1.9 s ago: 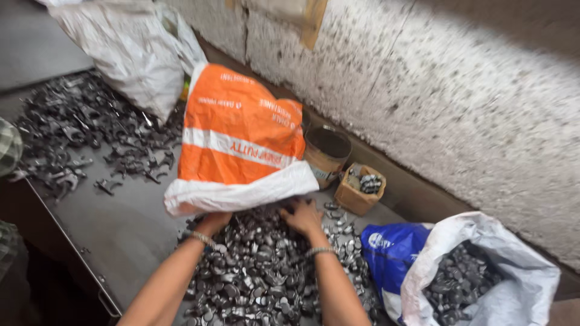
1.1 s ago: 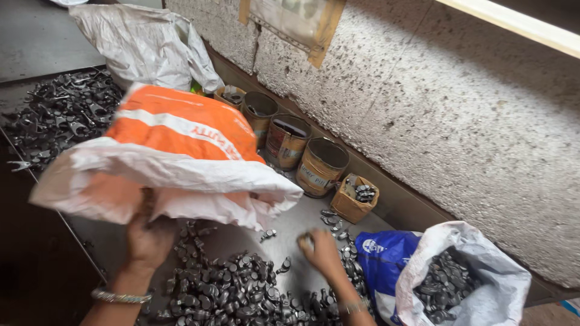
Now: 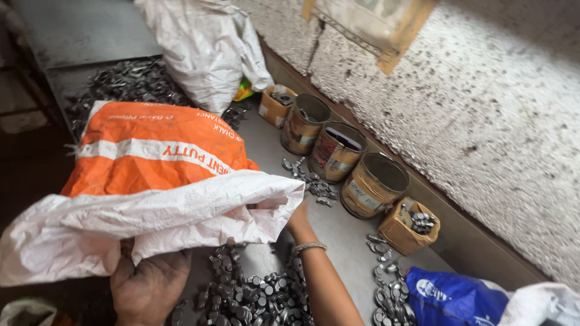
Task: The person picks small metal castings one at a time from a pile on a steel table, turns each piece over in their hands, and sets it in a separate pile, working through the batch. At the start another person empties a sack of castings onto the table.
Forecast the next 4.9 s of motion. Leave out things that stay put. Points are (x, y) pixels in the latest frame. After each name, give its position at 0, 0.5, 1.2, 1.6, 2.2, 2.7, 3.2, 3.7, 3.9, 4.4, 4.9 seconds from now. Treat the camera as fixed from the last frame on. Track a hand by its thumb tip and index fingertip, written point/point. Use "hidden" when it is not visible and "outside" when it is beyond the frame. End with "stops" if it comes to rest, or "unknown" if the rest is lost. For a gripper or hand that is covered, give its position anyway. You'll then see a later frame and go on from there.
orange and white putty sack: (159, 190) (176, 185) (259, 187) (233, 227) (245, 198) (275, 202) (271, 211) (273, 230) stops
pile of small metal castings: (254, 294) (271, 298) (282, 317) outside (273, 318) outside outside outside outside outside outside
left hand: (124, 246)/(144, 211) (139, 232)/(161, 209) (229, 213)/(256, 204) (194, 268)/(106, 275) (317, 177)/(302, 156) (312, 186)/(310, 186) (319, 227)/(319, 197) outside outside outside outside
right hand: (264, 197)/(275, 185) (347, 233)/(360, 221) outside (384, 261)/(399, 237) outside/(356, 314) (333, 315)/(340, 298) outside outside outside outside outside

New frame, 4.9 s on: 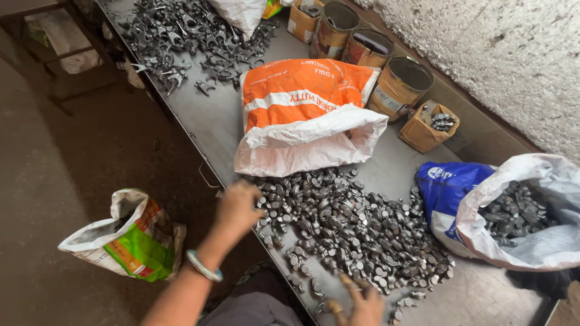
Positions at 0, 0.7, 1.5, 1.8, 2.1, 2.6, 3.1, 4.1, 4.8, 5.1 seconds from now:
pile of small metal castings: (349, 231) (348, 233) (352, 213) stops
small metal casting: hidden hidden hidden (398, 321) (390, 323) outside (372, 322) outside outside outside
small metal casting: hidden hidden (315, 301) (315, 301) (316, 299) (367, 309) (356, 309) (348, 310) (348, 293) (346, 296)
left hand: (263, 214)/(261, 197) (275, 265)/(275, 197) (321, 246)/(325, 191) (318, 269)/(317, 224) (315, 317)/(322, 287) outside/(386, 306) (362, 303)/(363, 300) (356, 314)/(355, 310) (349, 312)/(352, 282) (346, 310)/(348, 288)
right hand: (331, 304)/(341, 271) (299, 315)/(308, 277) (340, 271)/(348, 247) (385, 324)/(423, 317) outside/(408, 323) outside outside outside/(383, 325) (395, 324)/(411, 319) (365, 313)/(377, 304)

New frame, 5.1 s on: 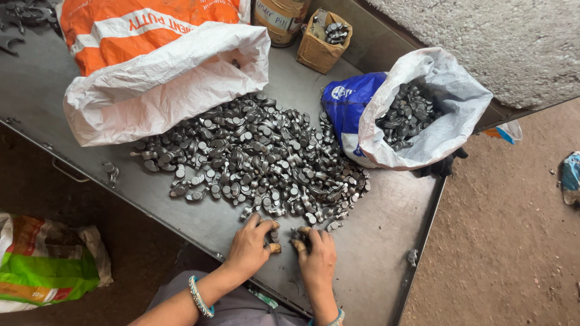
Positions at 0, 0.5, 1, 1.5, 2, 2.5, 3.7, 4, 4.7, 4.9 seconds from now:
small metal casting: (297, 235) (296, 256) (294, 255) (302, 256) (305, 250) (305, 253) (307, 238) (313, 240) (311, 244) (310, 245)
left hand: (278, 247)/(275, 226) (286, 247)/(290, 236) (284, 248)/(287, 237) (293, 245)/(294, 244) (293, 243)/(293, 242) (295, 240)/(295, 240) (283, 238)/(278, 218) (296, 248)/(292, 222) (299, 244)/(299, 238) (299, 242)/(299, 237)
right hand: (296, 241)/(305, 231) (303, 266)/(314, 258) (300, 265)/(310, 253) (309, 263)/(320, 252) (317, 253)/(310, 248) (318, 255)/(312, 254) (304, 243)/(312, 230) (317, 252)/(330, 235) (313, 253)/(319, 240) (312, 253)/(316, 241)

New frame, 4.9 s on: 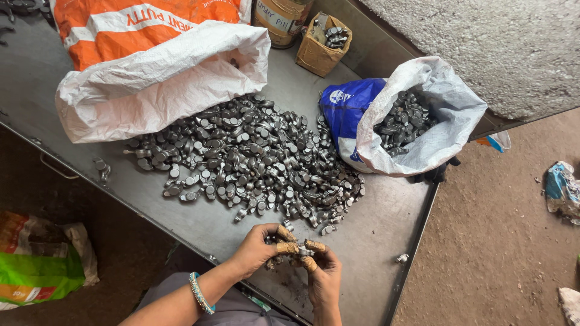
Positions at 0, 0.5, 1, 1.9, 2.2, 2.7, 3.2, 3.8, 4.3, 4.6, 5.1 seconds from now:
small metal casting: (305, 250) (401, 251) stops
small metal casting: hidden (328, 229) (309, 236) (300, 251) (296, 249) (282, 242) (292, 236) (380, 253) stops
small metal casting: hidden hidden hidden hidden hidden hidden hidden (275, 237) (297, 242) (299, 244) (366, 243)
left hand: (293, 246)/(292, 241) (287, 239)/(285, 230) (285, 240)/(285, 231) (287, 239)/(284, 248) (287, 239)/(283, 245) (276, 230)/(284, 233) (279, 236)/(280, 224) (272, 220)/(273, 218) (289, 246)/(282, 241) (287, 243)/(283, 243) (278, 229)/(275, 235)
right hand: (305, 257)/(309, 245) (344, 232)/(359, 226) (305, 242)/(318, 227) (310, 255)/(310, 247) (306, 256)/(309, 248) (290, 251)/(294, 243) (295, 240)/(311, 227) (280, 255)/(278, 245) (308, 246)/(311, 237) (309, 248)/(308, 239) (354, 238)/(366, 234)

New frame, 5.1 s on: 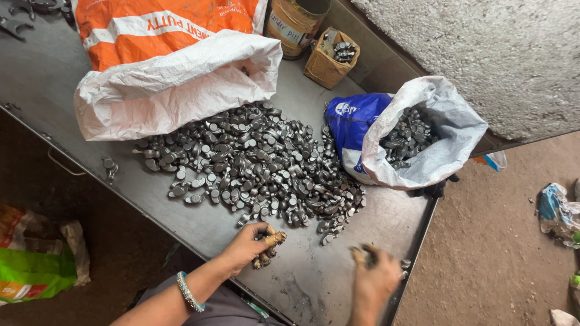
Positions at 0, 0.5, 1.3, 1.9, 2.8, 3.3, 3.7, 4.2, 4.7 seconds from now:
small metal casting: (364, 254) (381, 253) stops
small metal casting: hidden (292, 232) (298, 258) (381, 243) stops
small metal casting: hidden hidden hidden (292, 250) (318, 260) (317, 258) (317, 264) (320, 268) (300, 260)
left hand: (278, 236)/(274, 242) (274, 231)/(271, 237) (291, 249)/(285, 257) (271, 231)/(274, 232) (275, 233)/(275, 240) (277, 235)/(277, 243) (277, 236)/(277, 244) (282, 242)/(283, 252) (290, 262)/(288, 259)
right hand: (352, 250)/(364, 246) (292, 241)/(301, 222) (304, 265)/(305, 256) (296, 260)/(296, 246) (320, 268)/(325, 251) (317, 267)/(320, 251) (324, 271)/(323, 254) (319, 264)/(322, 257) (295, 269)/(303, 256)

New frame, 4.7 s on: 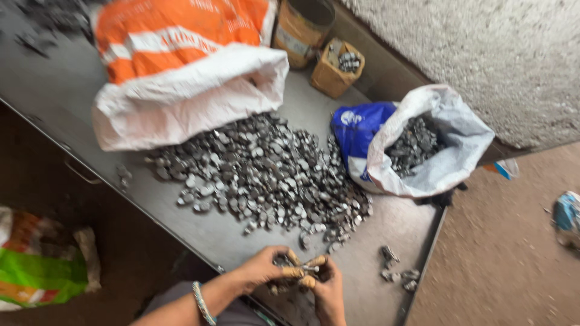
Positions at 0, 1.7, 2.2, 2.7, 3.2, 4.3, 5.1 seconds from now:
orange and white putty sack: (188, 77) (182, 66) (157, 58) (125, 76) (162, 91) stops
small metal casting: (308, 269) hidden (303, 248) (303, 257) (318, 276) (380, 269) (380, 269)
small metal casting: hidden hidden hidden hidden (332, 248) (337, 250) (341, 279)
left hand: (297, 271)/(295, 268) (243, 99)/(230, 72) outside (222, 63)/(207, 44) (266, 227)/(271, 232) (290, 251)/(292, 258) (288, 256)/(290, 263)
right hand: (303, 278)/(311, 265) (293, 186)/(296, 174) (296, 247)/(303, 235) (293, 264)/(307, 250) (329, 283)/(325, 266) (325, 251)/(345, 246) (342, 287)/(349, 268)

